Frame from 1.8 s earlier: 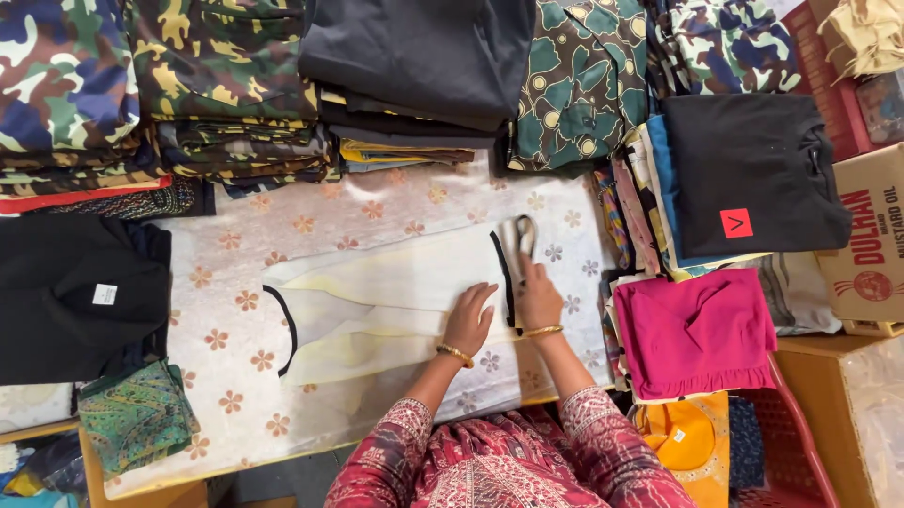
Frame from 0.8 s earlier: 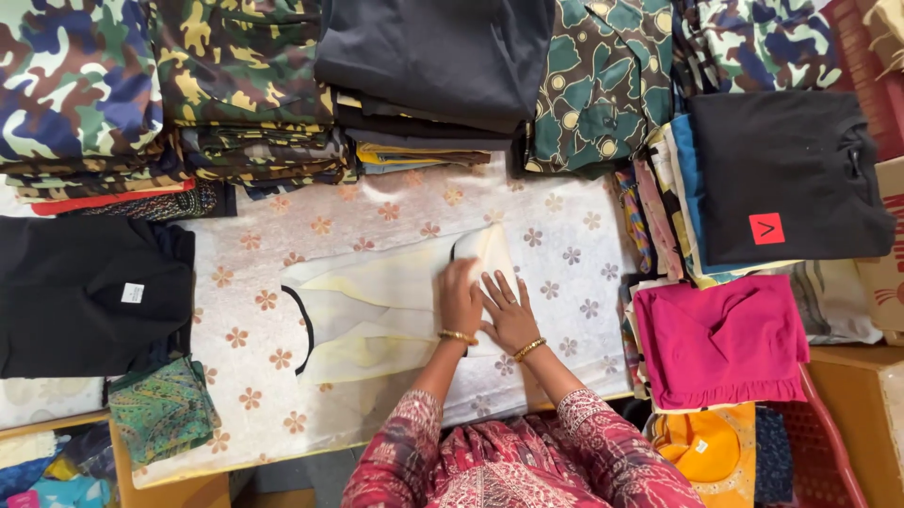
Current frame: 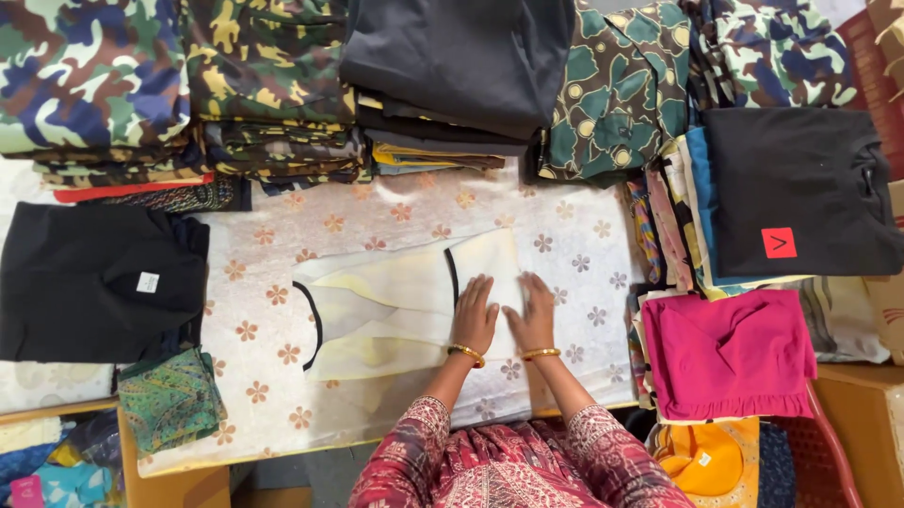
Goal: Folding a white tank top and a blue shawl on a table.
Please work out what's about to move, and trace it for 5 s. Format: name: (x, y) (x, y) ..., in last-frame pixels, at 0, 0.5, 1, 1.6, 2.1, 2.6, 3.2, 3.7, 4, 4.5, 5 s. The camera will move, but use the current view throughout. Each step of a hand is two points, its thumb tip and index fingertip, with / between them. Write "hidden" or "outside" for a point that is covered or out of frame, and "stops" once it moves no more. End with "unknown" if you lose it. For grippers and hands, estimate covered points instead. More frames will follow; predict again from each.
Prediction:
white tank top with black trim: (412, 306) (380, 303) (362, 305) (334, 316) (343, 302) (448, 288) (450, 284) (450, 282) (450, 280) (453, 276) (448, 264)
left hand: (497, 304)/(493, 278) (396, 307)/(393, 294) (402, 342)/(378, 332) (315, 361)/(303, 359) (322, 338)/(309, 324) (394, 351)/(408, 336) (406, 297)/(399, 303) (389, 294)/(399, 291) (420, 295)/(423, 296) (475, 252)/(443, 211) (462, 217)/(456, 193)
right hand: (503, 312)/(509, 280) (415, 350)/(414, 308) (375, 250)/(343, 240) (285, 257)/(278, 252) (345, 248)/(326, 231) (521, 339)/(503, 323) (503, 290)/(514, 284) (508, 286)/(507, 294) (506, 296)/(499, 295) (511, 296)/(507, 291) (506, 293)/(505, 285)

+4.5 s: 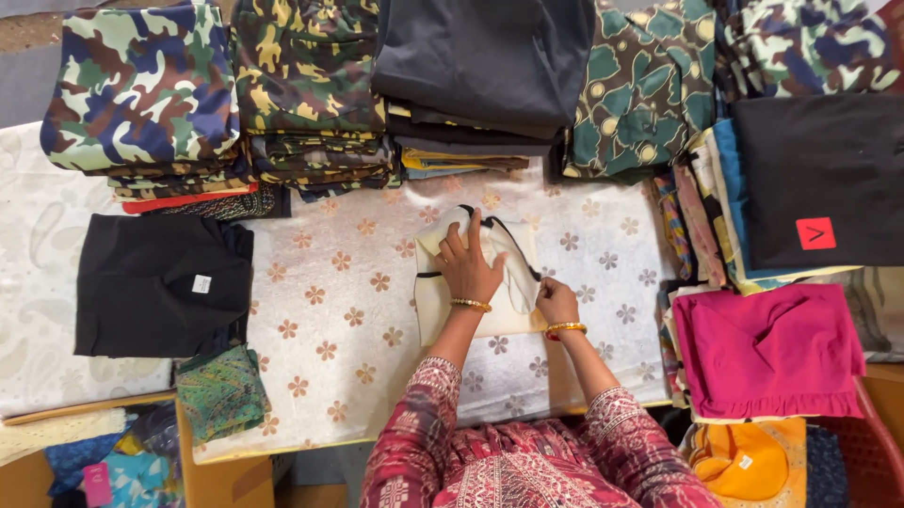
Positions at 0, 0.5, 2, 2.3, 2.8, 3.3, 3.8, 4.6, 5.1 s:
white tank top with black trim: (483, 277) (477, 266) (469, 282) (466, 288) (465, 289) (465, 290) (465, 290) (467, 282) (466, 291)
left hand: (503, 252)/(471, 213) (490, 219)/(483, 196) (424, 311)/(407, 297) (412, 319)/(405, 319) (417, 325)/(411, 327) (416, 332)/(412, 334) (416, 333)/(420, 296) (448, 311)/(445, 280) (427, 344)/(429, 328)
right hand: (541, 296)/(538, 292) (537, 293)/(535, 285) (536, 296)/(542, 282) (534, 309)/(541, 288) (519, 304)/(536, 281) (528, 303)/(528, 305) (525, 317)/(525, 282) (501, 313)/(495, 283) (521, 337)/(519, 325)

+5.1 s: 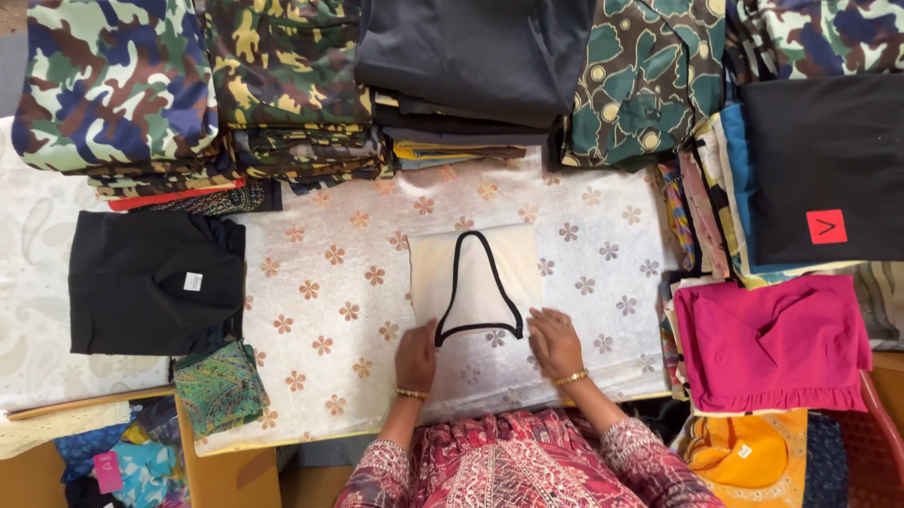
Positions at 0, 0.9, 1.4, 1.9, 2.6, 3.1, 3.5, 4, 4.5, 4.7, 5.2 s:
white tank top with black trim: (475, 282) (473, 278) (474, 276) (478, 277) (479, 279) (476, 297) (470, 304) (509, 289) (567, 303) (662, 332) (800, 348)
left hand: (435, 336)/(437, 320) (427, 325)/(427, 313) (426, 324)/(423, 316) (429, 328)/(429, 314) (439, 319)/(424, 287) (433, 345)/(439, 305) (431, 355)/(434, 319) (481, 344)/(465, 299) (550, 359)/(542, 302) (633, 395)/(632, 329) (757, 426)/(770, 364)
right hand: (530, 329)/(528, 317) (524, 302)/(552, 279) (533, 297)/(539, 293) (535, 311)/(540, 301) (528, 316)/(548, 270) (528, 333)/(540, 270) (528, 336)/(517, 312) (564, 333)/(565, 305) (630, 347)/(631, 324) (748, 382)/(747, 354) (893, 400)/outside

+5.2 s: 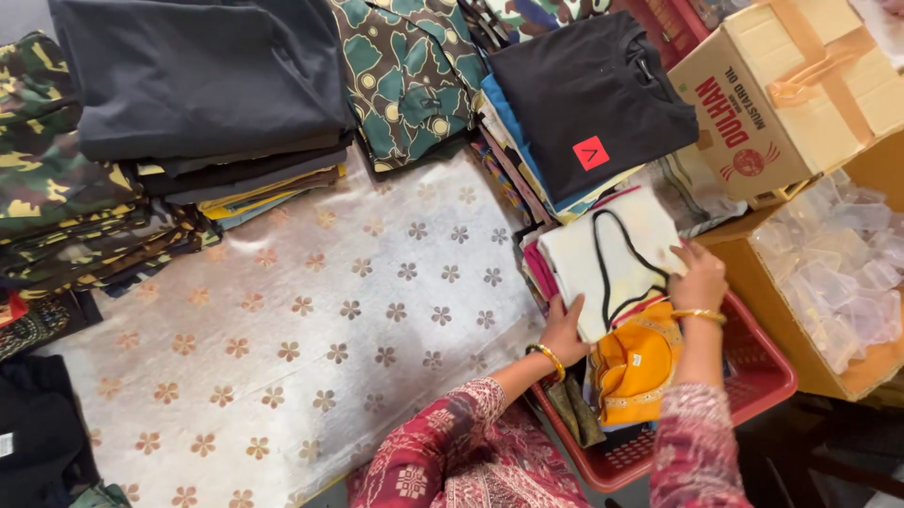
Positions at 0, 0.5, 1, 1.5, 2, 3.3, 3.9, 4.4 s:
white tank top with black trim: (614, 258) (597, 277) stops
black satin cloth: hidden hidden hidden hidden (510, 436) (307, 484) (198, 347) (296, 324)
left hand: (594, 345)/(581, 287) (461, 365)/(461, 346) (334, 443)/(328, 426) (348, 450)/(342, 430) (436, 490)/(432, 405) (250, 476)/(250, 474) (76, 431)/(80, 419) (246, 429)/(251, 385)
right hand: (675, 273)/(673, 246) (642, 324)/(641, 324) (533, 365)/(538, 344) (537, 375)/(548, 363) (519, 416)/(512, 409) (360, 474)/(331, 456) (320, 313)/(305, 308) (384, 345)/(375, 344)

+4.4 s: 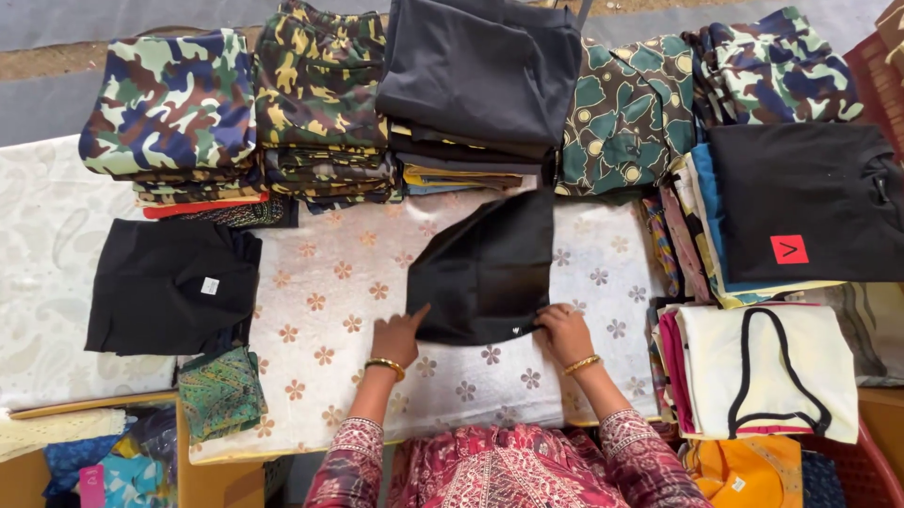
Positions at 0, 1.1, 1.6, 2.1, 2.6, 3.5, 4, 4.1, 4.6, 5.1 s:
black satin cloth: (484, 275) (487, 281) (492, 276) (504, 265) (547, 292) (549, 301) (541, 308) stops
left hand: (409, 336)/(427, 305) (415, 336)/(420, 333) (423, 335)/(430, 324) (468, 337)/(450, 304) (501, 338)/(504, 341) (502, 359)/(499, 338) (496, 351)/(497, 334) (499, 353)/(498, 336) (498, 344)/(497, 334) (497, 338)/(495, 338)
right hand: (545, 326)/(539, 322) (557, 330)/(552, 328) (551, 341)/(545, 328) (531, 341)/(530, 335) (509, 362)/(510, 351) (524, 347)/(512, 331) (504, 339)/(503, 333) (504, 337)/(505, 333) (505, 328)/(504, 336) (506, 322)/(502, 326)

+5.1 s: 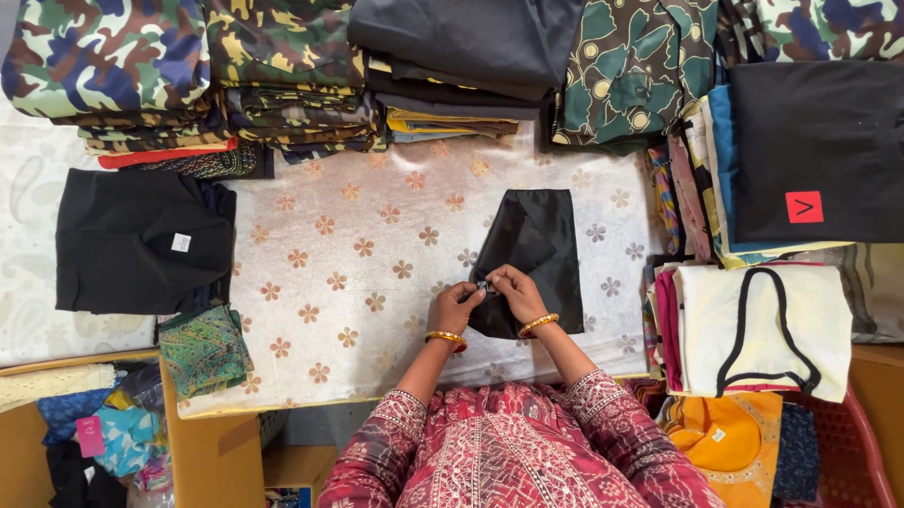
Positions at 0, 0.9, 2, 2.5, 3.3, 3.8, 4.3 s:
black satin cloth: (530, 262) (541, 281) (538, 282) (533, 268) (526, 265) (523, 265) (490, 240)
left hand: (483, 293)/(481, 292) (479, 286)/(475, 296) (471, 290)/(473, 283) (464, 289)/(465, 283) (433, 308)/(436, 295) (507, 282)/(524, 278) (403, 263)/(408, 252)
right hand: (493, 276)/(488, 280) (484, 298)/(485, 288) (510, 312)/(514, 288) (500, 289)/(511, 260) (470, 296)/(466, 291) (465, 346)/(453, 318) (511, 318)/(494, 294)

